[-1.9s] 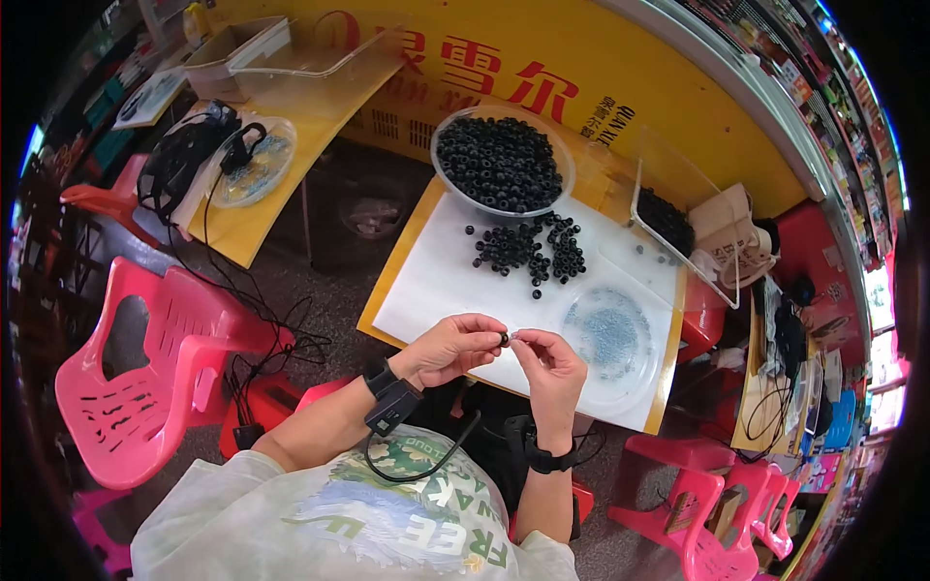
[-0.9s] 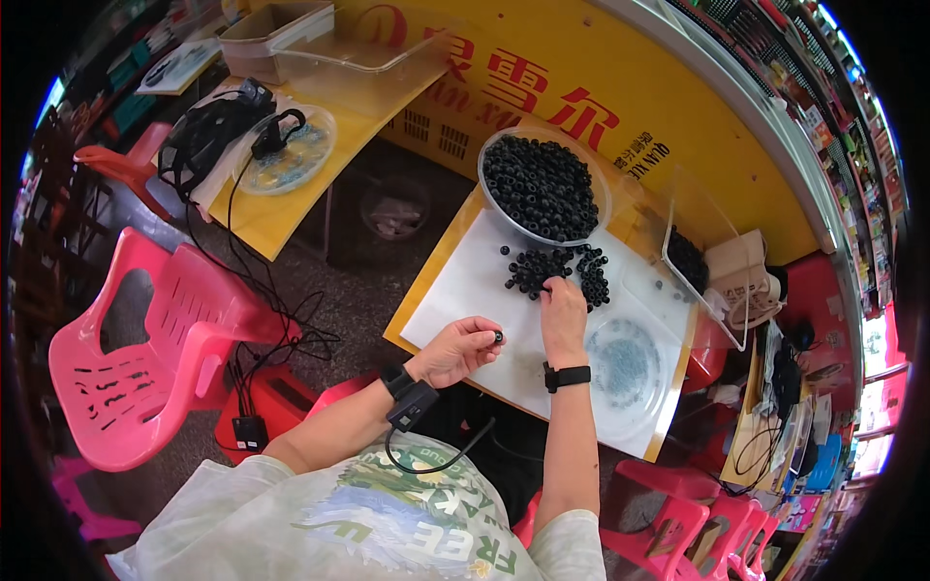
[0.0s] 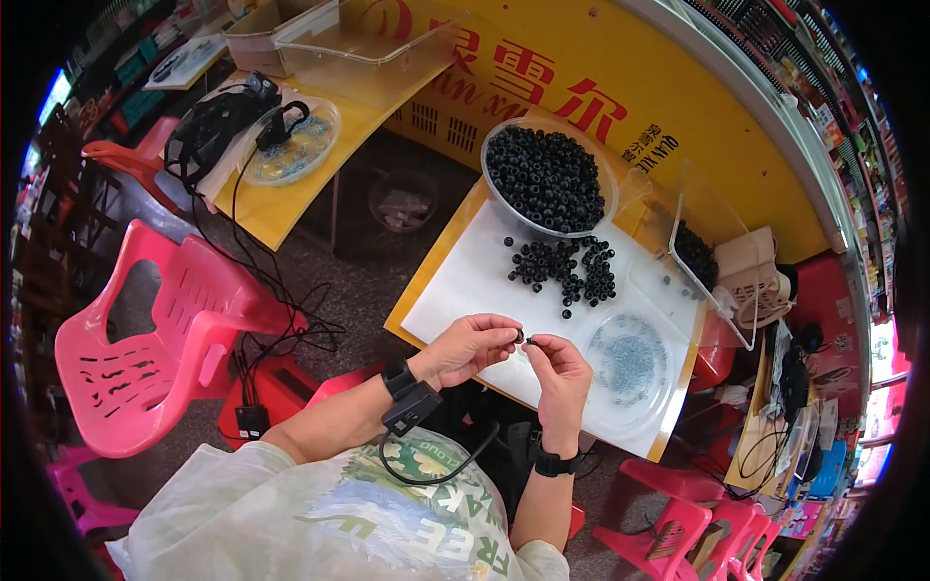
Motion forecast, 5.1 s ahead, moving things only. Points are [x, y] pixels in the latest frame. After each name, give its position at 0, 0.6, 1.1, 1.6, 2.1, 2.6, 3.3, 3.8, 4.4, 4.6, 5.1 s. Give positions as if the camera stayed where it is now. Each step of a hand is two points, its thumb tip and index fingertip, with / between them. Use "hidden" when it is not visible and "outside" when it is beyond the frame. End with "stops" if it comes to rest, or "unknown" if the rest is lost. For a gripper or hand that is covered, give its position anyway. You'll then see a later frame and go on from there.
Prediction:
black plastic wheel: [519, 337] [519, 338] [520, 339] [508, 358] hidden hidden hidden hidden hidden hidden hidden
black plastic wheel: hidden hidden hidden hidden hidden [539, 287] [513, 332] [505, 326] [518, 346] [528, 357] [528, 354]
left hand: [509, 331]/[517, 326] [510, 334]/[517, 327] [510, 337]/[518, 328] [503, 351]/[519, 334] [499, 323]/[518, 328] [490, 322]/[504, 323] [502, 327]/[510, 322] [496, 322]/[507, 316] [512, 343]/[524, 340] [522, 354]/[533, 350] [520, 350]/[527, 343]
right hand: [532, 349]/[534, 338] [532, 346]/[536, 335] [524, 351]/[528, 338] [507, 367]/[511, 345] [635, 295]/[636, 272] [535, 294]/[542, 284] outside unknown

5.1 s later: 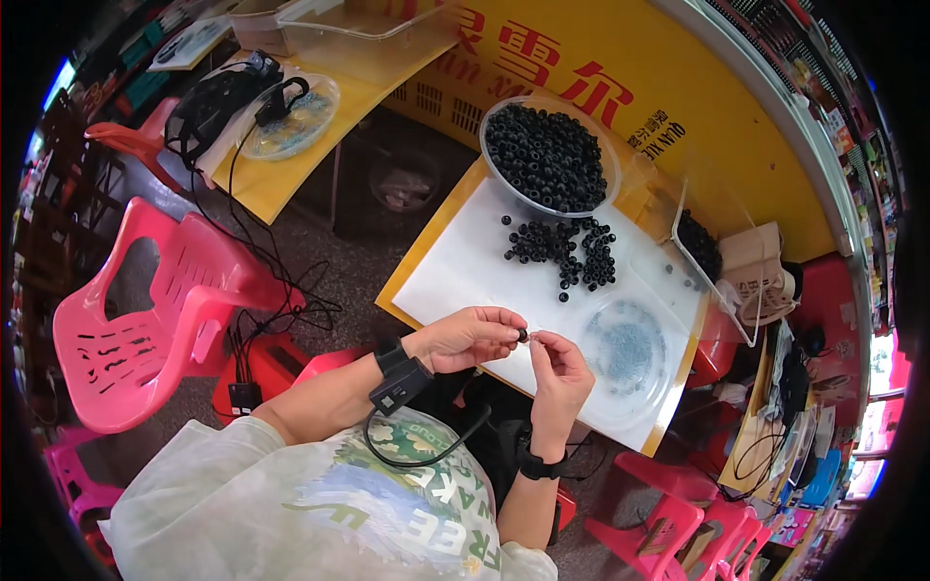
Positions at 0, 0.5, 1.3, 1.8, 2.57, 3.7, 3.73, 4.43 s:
black plastic wheel: [522, 336] [510, 316] [502, 313] [498, 311] [510, 322] [506, 342] [505, 345] hidden
small black plastic cap: hidden hidden [551, 264] [545, 287] [525, 328] hidden hidden hidden
left hand: [513, 331]/[520, 324] [499, 315]/[506, 308] unknown
right hand: [534, 345]/[538, 338] [523, 326]/[528, 311] [546, 269]/[550, 260] [547, 294]/[549, 279] [526, 337]/[532, 322] [501, 352]/[511, 329] [499, 355]/[508, 331] [683, 262]/[685, 247]

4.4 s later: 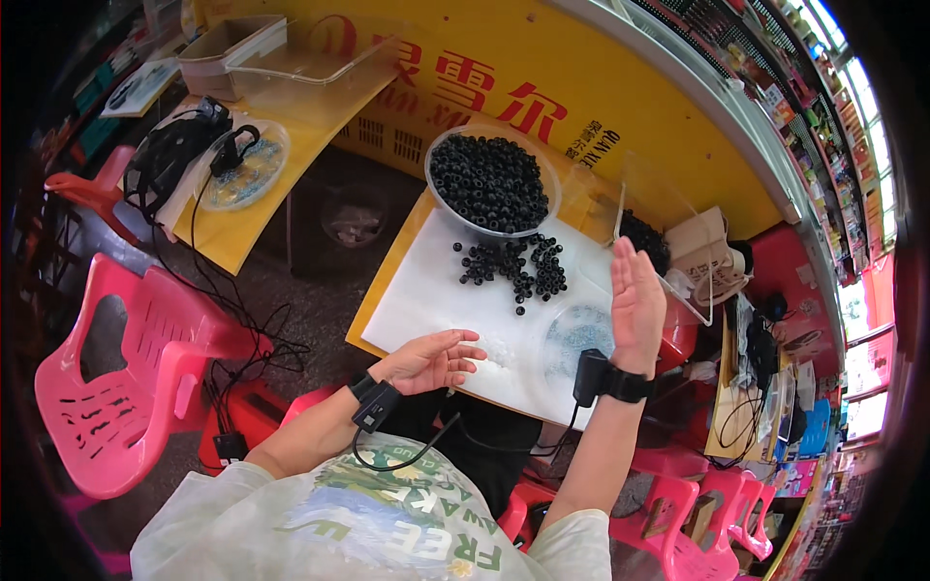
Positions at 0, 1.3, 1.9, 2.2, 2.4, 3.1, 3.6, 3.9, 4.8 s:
black plastic wheel: hidden [463, 336] [483, 347] [477, 349] [477, 346] [458, 330] [466, 330] [477, 329] [472, 360]
small black plastic cap: hidden hidden hidden hidden hidden [517, 283] [504, 314] [485, 334] hidden
left hand: [458, 335]/[475, 339] [455, 330]/[464, 330] [473, 347]/[483, 338] [468, 348]/[479, 340] [467, 345]/[478, 338] [447, 328]/[458, 321] [456, 328]/[465, 321] [466, 328]/[475, 320] [466, 356]/[477, 335]
right hand: [628, 263]/[629, 249] [557, 370]/[557, 364] [512, 360]/[516, 353] [484, 358]/[488, 346] [480, 355]/[488, 345] [513, 286]/[519, 279] [502, 319]/[507, 314] [489, 339]/[493, 329] [471, 369]/[473, 345]

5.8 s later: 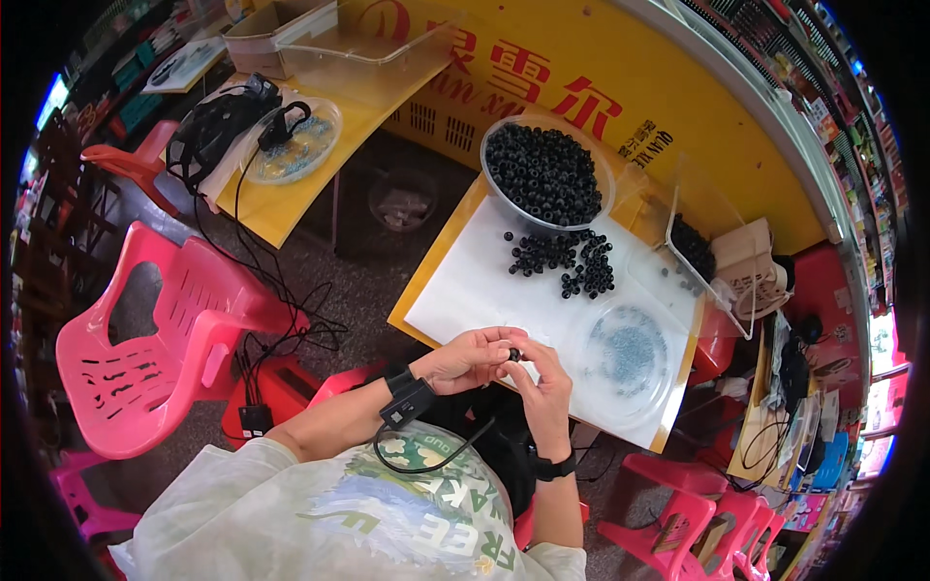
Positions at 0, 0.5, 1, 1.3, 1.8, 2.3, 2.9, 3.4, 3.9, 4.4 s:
black plastic wheel: hidden hidden hidden hidden hidden hidden hidden hidden [498, 312] [514, 335]
left hand: [505, 353]/[523, 337] [501, 342]/[507, 335] [499, 347]/[506, 340] [499, 348]/[505, 341] [499, 366]/[509, 350] [497, 329]/[515, 336] [490, 305]/[497, 302] [500, 322]/[505, 323] [490, 311]/[499, 303] [506, 330]/[517, 327]
right hand: [510, 365]/[518, 344] [515, 352]/[515, 349] [506, 360]/[516, 360] [501, 363]/[513, 362] [498, 377]/[501, 354] [622, 258]/[618, 243] [525, 295]/[528, 283] [513, 338]/[517, 328] [556, 360]/[560, 352] [594, 380]/[597, 374]

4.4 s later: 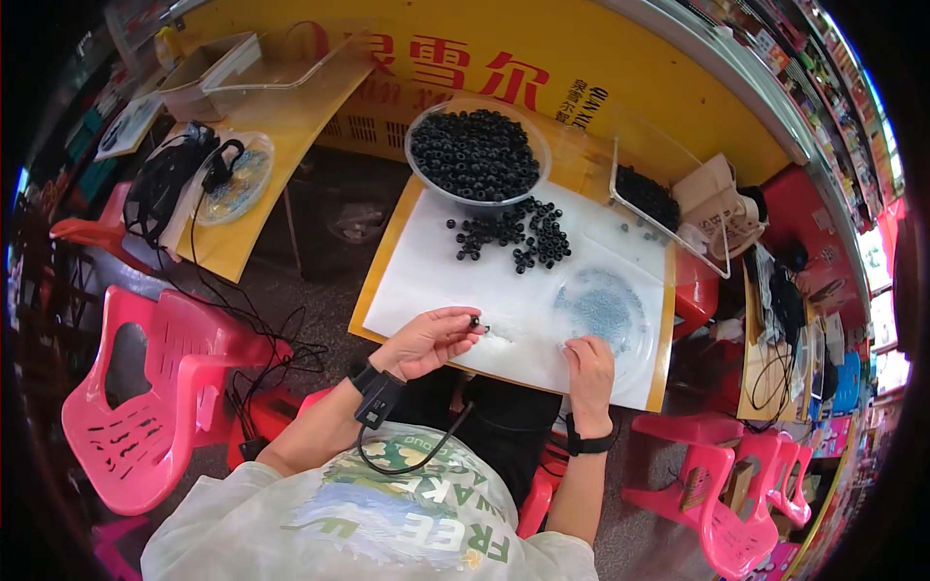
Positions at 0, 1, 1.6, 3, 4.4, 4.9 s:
left hand: [463, 318]/[475, 312] [461, 319]/[470, 314] [466, 320]/[475, 316] [475, 344]/[488, 324] [455, 305]/[462, 297] [460, 315]/[467, 305]
right hand: [569, 351]/[571, 344] [508, 337]/[509, 318] [506, 332]/[502, 322] [475, 359]/[476, 334] [472, 308]/[471, 299] [587, 335]/[590, 329]

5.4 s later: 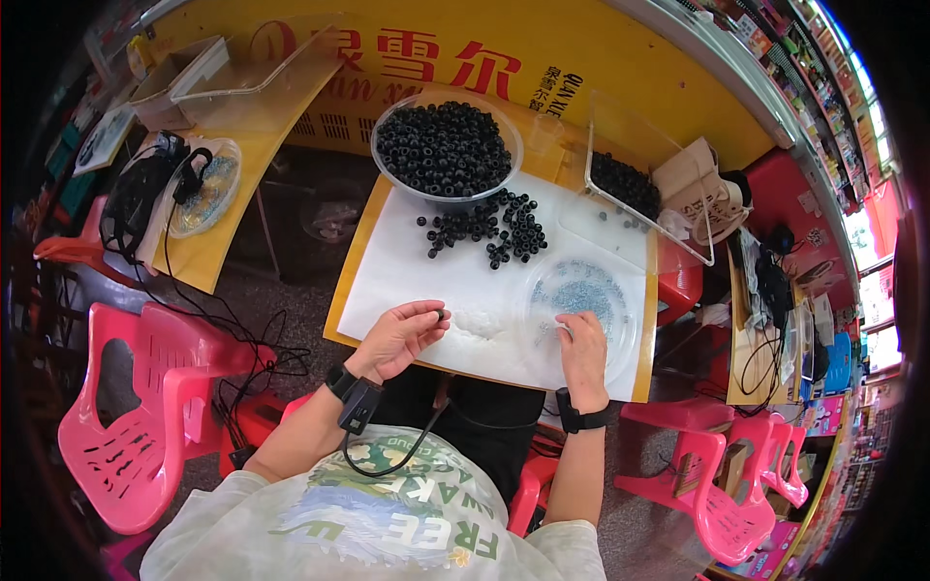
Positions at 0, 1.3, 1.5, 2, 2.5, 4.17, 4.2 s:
black plastic wheel: [440, 314] [458, 319] [452, 316] [428, 301] [419, 301] [452, 281] [453, 280]
small black plastic cap: hidden hidden hidden hidden [466, 255] [502, 300] [500, 303]
left hand: [432, 315]/[440, 306] [446, 321]/[457, 311] [441, 316]/[451, 308] [418, 306]/[428, 292] [410, 306]/[422, 293] [446, 288]/[453, 275] [445, 286]/[453, 273]
right hand: [566, 330]/[565, 321] [466, 324]/[466, 311] [455, 329]/[457, 308] [464, 272]/[464, 256] [468, 263]/[467, 251] [507, 301]/[502, 289] [506, 303]/[502, 290]

